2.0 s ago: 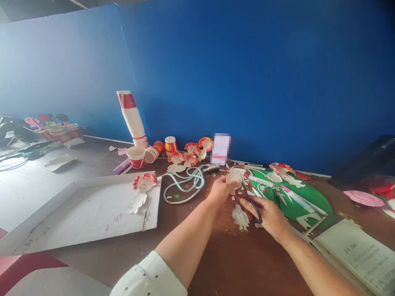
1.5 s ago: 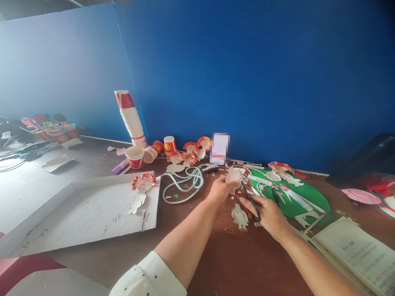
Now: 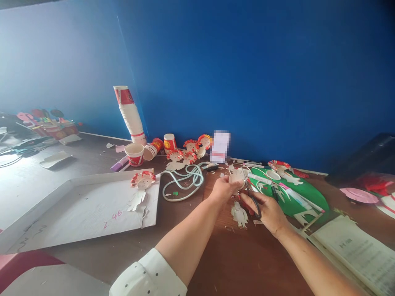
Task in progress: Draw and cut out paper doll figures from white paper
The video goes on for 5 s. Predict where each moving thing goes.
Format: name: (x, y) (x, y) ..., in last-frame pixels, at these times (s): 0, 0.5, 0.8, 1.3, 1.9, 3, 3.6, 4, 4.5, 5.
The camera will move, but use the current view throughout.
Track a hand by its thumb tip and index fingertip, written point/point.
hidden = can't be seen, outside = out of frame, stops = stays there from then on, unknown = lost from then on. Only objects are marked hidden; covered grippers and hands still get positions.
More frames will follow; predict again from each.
right hand: (242, 197)/(239, 198) (241, 196)/(239, 200) (241, 196)/(240, 199) (242, 196)/(241, 200) (241, 195)/(238, 192) (243, 197)/(238, 197) (243, 198)/(238, 197) (242, 199)/(238, 200) (242, 198)/(246, 209) (242, 199)/(246, 210)

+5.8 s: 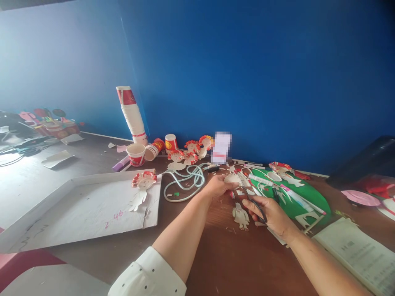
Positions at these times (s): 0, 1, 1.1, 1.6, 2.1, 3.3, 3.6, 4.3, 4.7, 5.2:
white paper doll cutout with red trim: (233, 180) (234, 183) (234, 183) (234, 183) (234, 184) (238, 186) (239, 187) (240, 187) (242, 187) (245, 190)
left hand: (241, 185)/(237, 182) (244, 187)/(239, 186) (243, 187)/(238, 186) (243, 188)/(238, 187) (243, 188)/(235, 190) (242, 183)/(236, 185) (242, 184)/(236, 187) (242, 184)/(235, 188) (244, 184)/(239, 188) (246, 187)/(239, 188)
right hand: (243, 201)/(246, 209) (243, 202)/(247, 211) (244, 202)/(246, 210) (244, 203)/(242, 208) (243, 203)/(245, 210) (245, 201)/(247, 209) (245, 201)/(247, 209) (246, 201)/(249, 210) (246, 198)/(252, 211) (247, 201)/(254, 212)

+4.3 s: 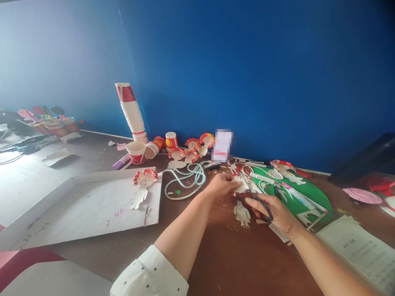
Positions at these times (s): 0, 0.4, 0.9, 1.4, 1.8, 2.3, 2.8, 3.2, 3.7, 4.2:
black-handled scissors: (256, 198) (258, 198) (260, 198) (261, 198) (261, 198) (261, 198) (261, 199) (260, 198) (260, 204) (262, 205)
white paper doll cutout with red trim: (241, 185) (244, 185) (246, 189) (248, 189) (249, 189) (249, 189) (248, 189) (248, 190) (244, 192) (246, 194)
right hand: (247, 199)/(250, 208) (247, 196)/(253, 209) (248, 199)/(256, 210) (250, 197)/(254, 208) (250, 196)/(255, 208) (250, 196)/(256, 209) (249, 197)/(256, 210) (248, 198)/(256, 211) (247, 204)/(253, 212) (252, 206)/(247, 207)

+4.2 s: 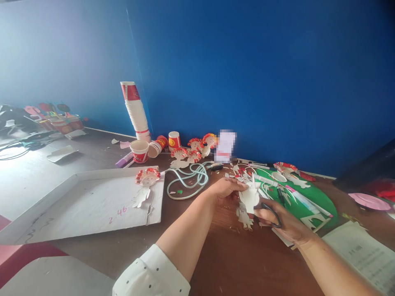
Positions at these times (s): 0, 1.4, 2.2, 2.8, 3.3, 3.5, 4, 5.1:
white paper doll cutout with red trim: (249, 196) (258, 193) (260, 192) (260, 192) (260, 192) (260, 192) (259, 192) (255, 194)
right hand: (256, 208)/(251, 209) (251, 202)/(250, 206) (252, 199)/(255, 209) (251, 200)/(257, 212) (251, 201)/(259, 214) (251, 200)/(259, 215) (250, 202)/(259, 215) (251, 204)/(252, 207)

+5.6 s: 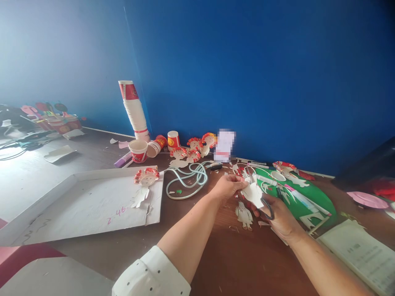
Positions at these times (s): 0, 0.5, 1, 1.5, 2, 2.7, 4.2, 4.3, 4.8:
white paper doll cutout with red trim: (252, 192) (249, 194) (248, 195) (246, 195) (243, 194) (240, 192) (238, 188) stops
left hand: (252, 182)/(243, 185) (249, 184)/(243, 185) (248, 186)/(243, 185) (249, 185)/(242, 184) (249, 185)/(242, 182) (247, 183)/(240, 176) (247, 183)/(242, 183) stops

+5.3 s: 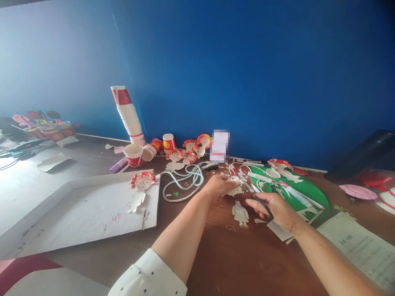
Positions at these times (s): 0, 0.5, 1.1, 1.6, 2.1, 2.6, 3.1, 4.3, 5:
white paper doll cutout with red trim: (233, 186) (234, 184) (233, 181) (233, 181) (232, 181) (236, 175) hidden (232, 174) (232, 172)
left hand: (242, 182)/(237, 183) (242, 182)/(236, 182) (240, 181)/(236, 181) (240, 182)/(237, 180) (240, 182)/(236, 181) (234, 171)/(229, 172) unknown
right hand: (246, 200)/(247, 205) (247, 201)/(245, 203) (246, 202)/(244, 201) (247, 200)/(244, 201) (246, 200)/(244, 201) (247, 193)/(245, 195) (241, 196)/(239, 199) (244, 193)/(249, 205) (245, 195)/(250, 207)

